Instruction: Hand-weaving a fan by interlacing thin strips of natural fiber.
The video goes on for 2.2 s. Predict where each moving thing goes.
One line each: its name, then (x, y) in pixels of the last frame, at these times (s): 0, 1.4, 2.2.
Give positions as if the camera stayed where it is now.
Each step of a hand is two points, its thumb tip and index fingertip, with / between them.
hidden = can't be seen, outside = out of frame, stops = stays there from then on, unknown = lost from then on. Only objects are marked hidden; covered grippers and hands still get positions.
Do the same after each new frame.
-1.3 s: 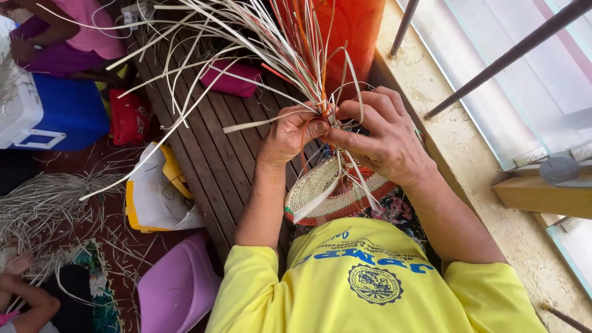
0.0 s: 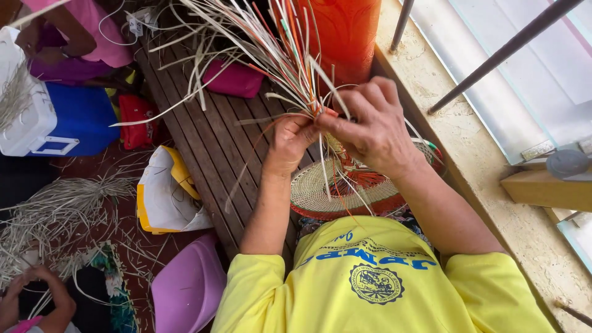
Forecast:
woven fan with loose fiber strips: (342, 168) (362, 178) (352, 166)
left hand: (339, 122)/(334, 134) (334, 134)/(343, 107) (325, 125)/(339, 111)
right hand: (318, 126)/(313, 114) (372, 149)/(374, 141) (342, 120)/(335, 108)

